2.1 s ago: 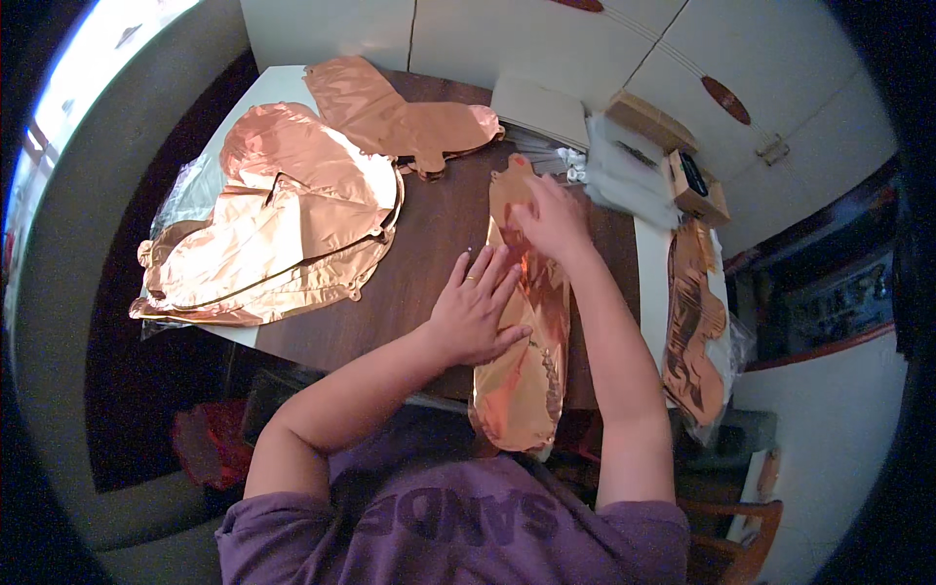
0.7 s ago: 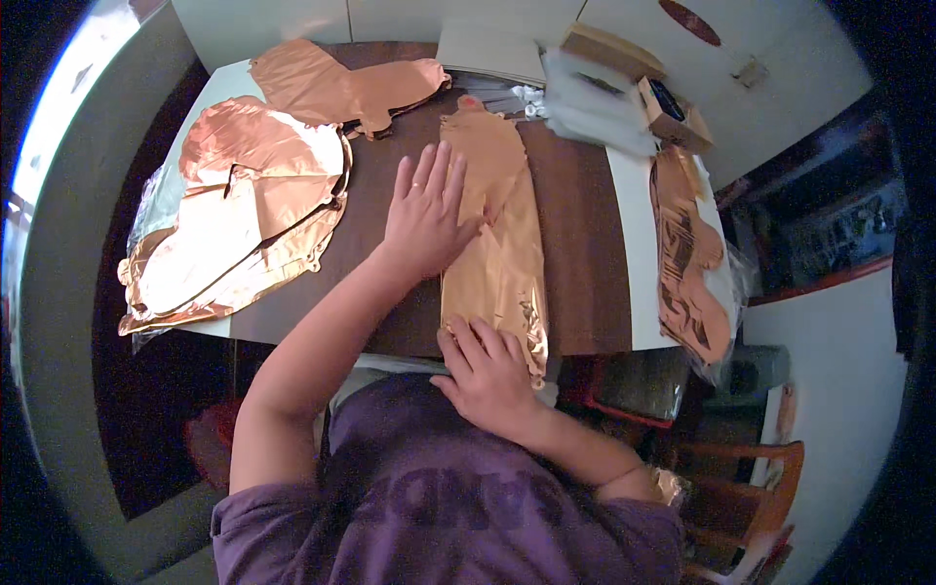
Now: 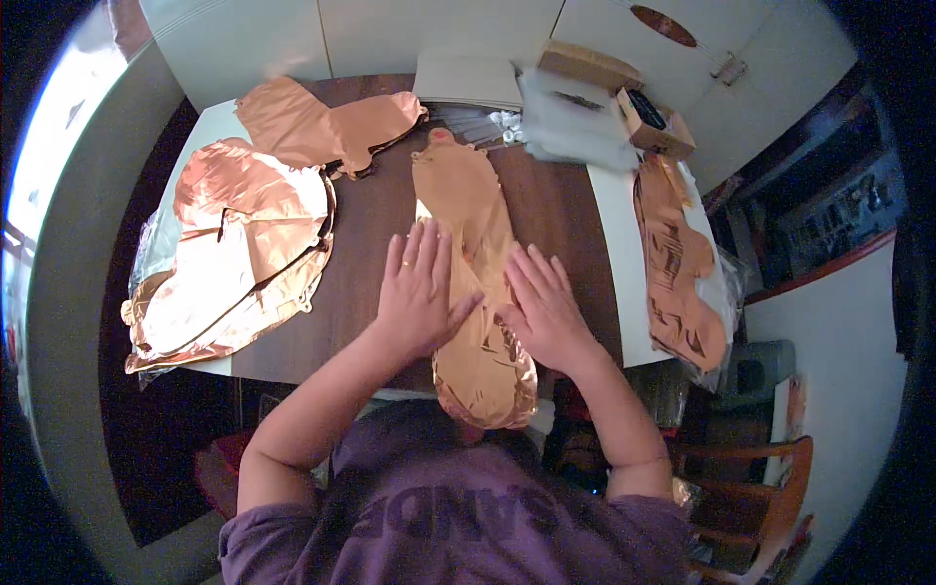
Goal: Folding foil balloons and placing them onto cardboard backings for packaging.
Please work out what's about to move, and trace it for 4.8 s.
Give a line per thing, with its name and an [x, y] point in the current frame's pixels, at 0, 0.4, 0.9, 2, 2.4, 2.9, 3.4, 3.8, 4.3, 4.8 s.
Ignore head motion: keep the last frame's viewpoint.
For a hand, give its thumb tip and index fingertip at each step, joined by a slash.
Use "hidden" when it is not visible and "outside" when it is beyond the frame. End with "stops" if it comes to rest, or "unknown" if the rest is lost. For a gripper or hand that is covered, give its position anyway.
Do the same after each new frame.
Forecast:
left hand: [477, 295]/[440, 233] [477, 314]/[443, 254] [487, 323]/[451, 256] unknown
right hand: [499, 313]/[505, 264] [487, 324]/[502, 262] [499, 324]/[514, 263] [513, 342]/[521, 278] [514, 374]/[520, 310] [508, 372]/[517, 312] [509, 374]/[516, 312] [514, 256]/[534, 206] [427, 180]/[486, 131] [443, 178]/[480, 143]

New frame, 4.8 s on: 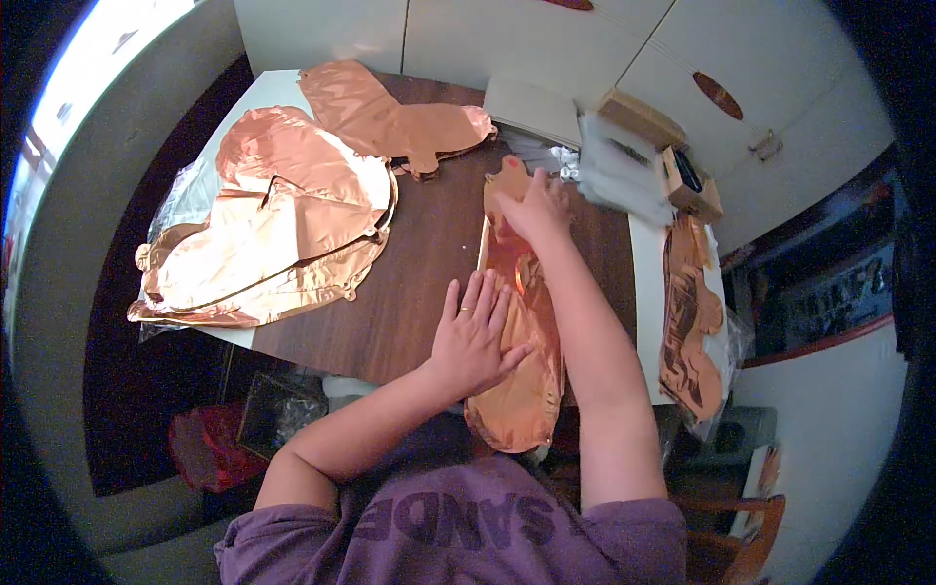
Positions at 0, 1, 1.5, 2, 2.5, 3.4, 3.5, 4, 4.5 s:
long rose-gold foil balloon bundle: [522, 304] [523, 299] [526, 289] [526, 281] [521, 293] [510, 342] [511, 345] [506, 393] [508, 400]
cardboard backing card printed FALL: [532, 110] [532, 110] [532, 110] [528, 104] [560, 68] [517, 278] [518, 281] [511, 322] [510, 328]
left hand: [526, 346]/[501, 284] [512, 320]/[500, 258] [519, 330]/[507, 269] [521, 333]/[507, 274] [518, 334]/[504, 270] [470, 328]/[490, 299] [468, 332]/[489, 306] [458, 375]/[480, 358] [447, 393]/[475, 367]
right hand: [495, 198]/[534, 172] [514, 359]/[520, 334] [532, 129]/[546, 113] [517, 120]/[515, 121] [579, 107]/[580, 104] [541, 414]/[543, 357] [546, 401]/[544, 361] [541, 413]/[541, 399] [541, 414]/[541, 399]

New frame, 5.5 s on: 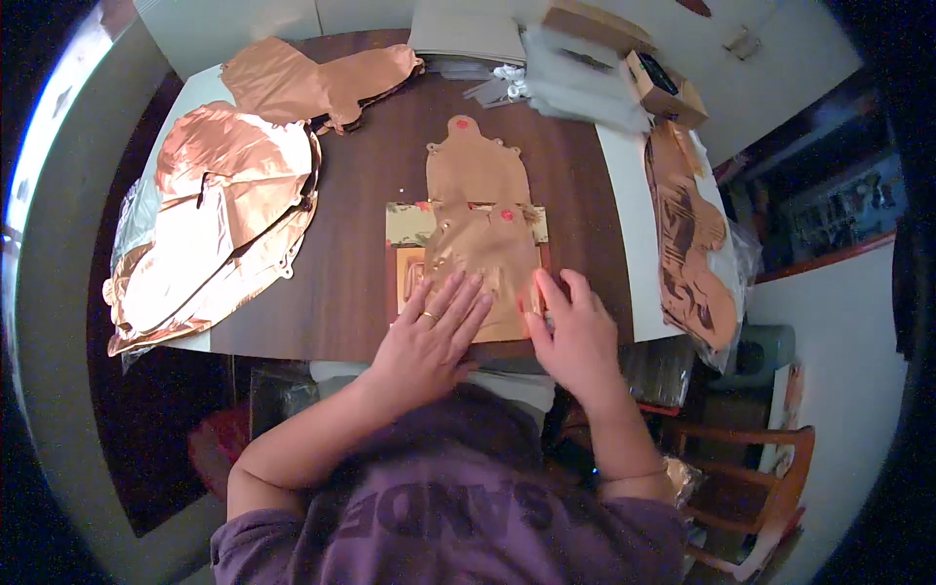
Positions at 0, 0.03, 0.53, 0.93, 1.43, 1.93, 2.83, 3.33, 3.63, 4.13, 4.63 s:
long rose-gold foil balloon bundle: [480, 252] [480, 252] [492, 265] [494, 263] [498, 220] [500, 214] [494, 327] [489, 328] [554, 270] [494, 271] [485, 272]
cardboard backing card printed FALL: [409, 263] [408, 263] [420, 272] [580, 152] [481, 319] [487, 314] [467, 375] [488, 370] [565, 288] [502, 296] [494, 293]
left hand: [475, 365]/[487, 294] [472, 365]/[485, 296] [452, 360]/[484, 317] [449, 382]/[473, 336] [456, 341]/[474, 289] [463, 334]/[481, 283] [472, 371]/[481, 290] [423, 310]/[440, 269] [478, 313]/[471, 243] [477, 336]/[481, 273] [441, 319]/[432, 277]
right hand: [536, 310]/[543, 271] [542, 303]/[551, 264] [546, 238]/[551, 240] [681, 174]/[675, 169] [546, 267]/[559, 251] [516, 212]/[520, 209] [499, 434]/[515, 342] [515, 382]/[516, 354] [566, 313]/[571, 286] [555, 347]/[558, 350] [515, 324]/[533, 271]

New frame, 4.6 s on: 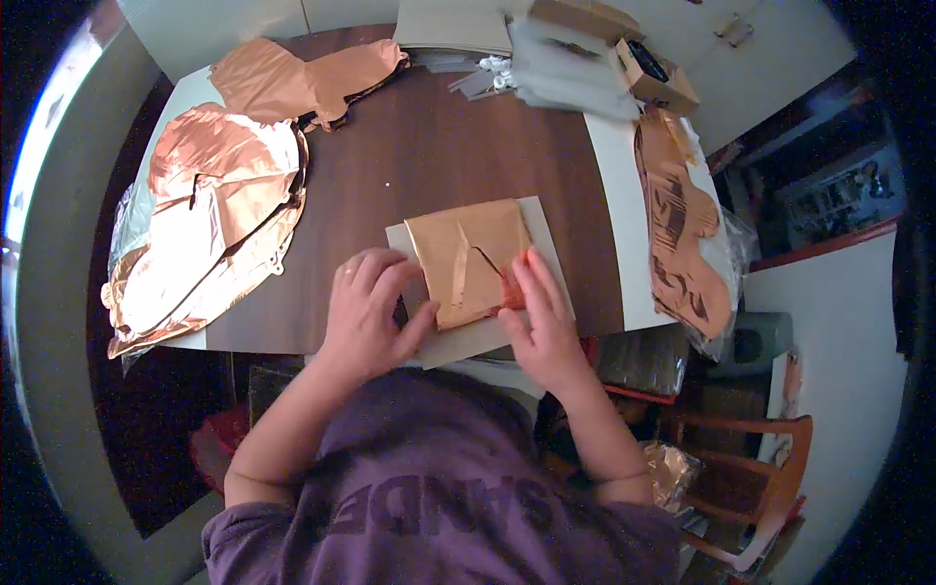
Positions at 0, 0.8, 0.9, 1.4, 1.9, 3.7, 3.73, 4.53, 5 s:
long rose-gold foil balloon bundle: [471, 263] [488, 262] [489, 262] [492, 273] [488, 274] [474, 236] [474, 232] [478, 275] [475, 282]
cardboard backing card printed FALL: [480, 284] [490, 282] [491, 283] [489, 294] [482, 298] [405, 288] stops
left hand: [428, 311]/[418, 270] [440, 329]/[422, 263] [443, 323]/[424, 259] [438, 321]/[439, 278] [424, 318]/[373, 246] [446, 321]/[439, 302] [447, 316]/[439, 298] [428, 341]/[424, 323] [453, 382]/[451, 313]
right hand: [502, 314]/[519, 261] [575, 323]/[585, 329] [576, 325]/[585, 324] [564, 323]/[566, 304] [546, 302]/[540, 294] [530, 321]/[543, 287] [529, 318]/[543, 283] [532, 310]/[530, 320] [529, 334]/[547, 338]

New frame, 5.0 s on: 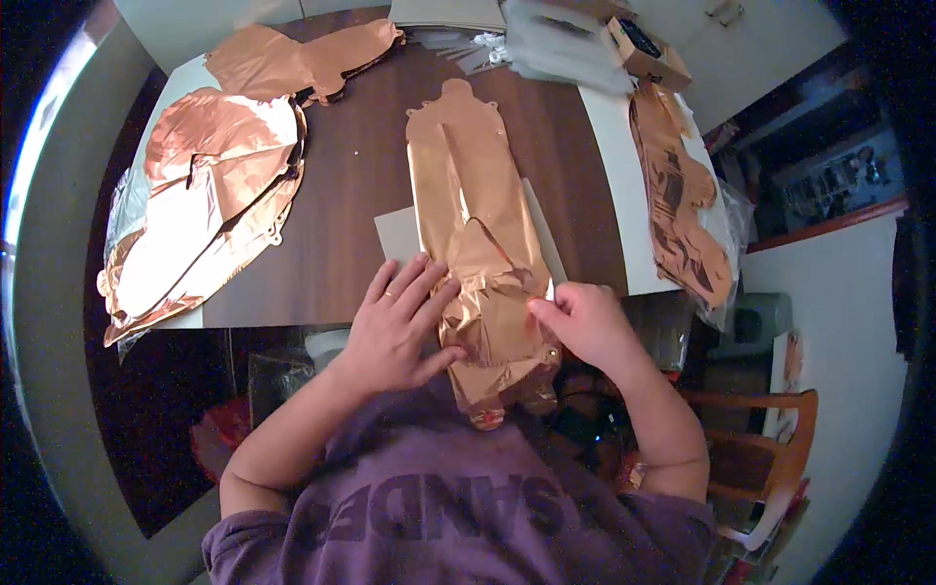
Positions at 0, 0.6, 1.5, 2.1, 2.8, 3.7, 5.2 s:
long rose-gold foil balloon bundle: [478, 249] [480, 247] [474, 243] [476, 237] [472, 227] [473, 234] [457, 197]
left hand: [458, 352]/[455, 280] [454, 334]/[446, 296] [458, 352]/[458, 326] [448, 337]/[448, 317] [431, 324]/[443, 308] [418, 337]/[432, 318] [399, 300]/[423, 275]
right hand: [534, 301]/[552, 306] [523, 314]/[526, 264] [531, 325]/[522, 291] [529, 318]/[523, 288] [531, 313]/[521, 278] [524, 323]/[517, 290] [514, 292]/[505, 251]

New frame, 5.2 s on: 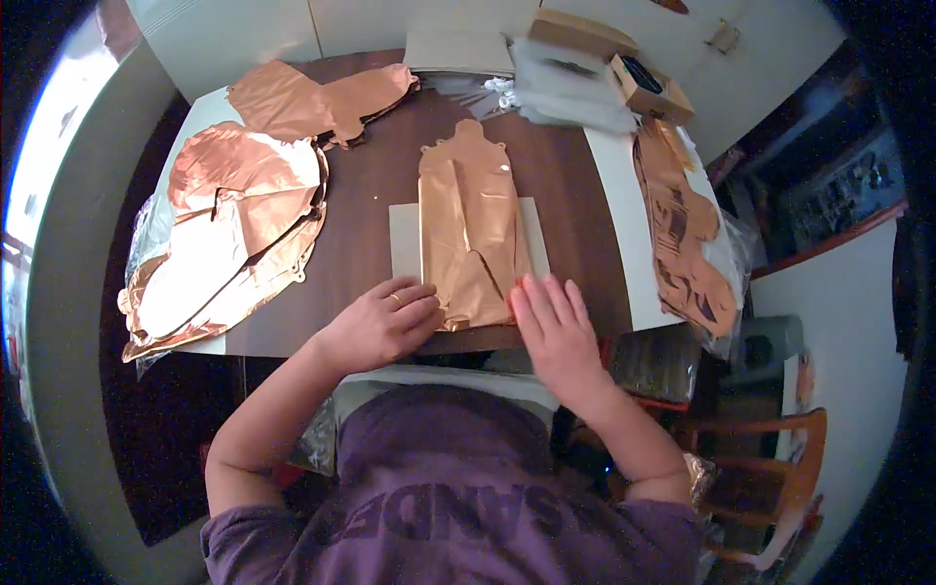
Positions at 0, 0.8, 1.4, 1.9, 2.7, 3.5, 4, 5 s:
cardboard backing card printed FALL: [407, 252] [407, 252] [407, 252] [547, 239] [405, 281] stops
left hand: [415, 338]/[438, 315] [462, 208]/[473, 167] [467, 359]/[481, 309] [448, 364]/[475, 324] [469, 348]/[487, 312] [451, 359]/[461, 324] [431, 364]/[437, 325] [423, 251]/[432, 222]
right hand: [523, 331]/[516, 292] [448, 379]/[439, 319] [559, 323]/[562, 331] [577, 280]/[568, 291] [561, 320]/[567, 329] [533, 332]/[527, 309] [530, 329]/[521, 303] [440, 401]/[428, 341]

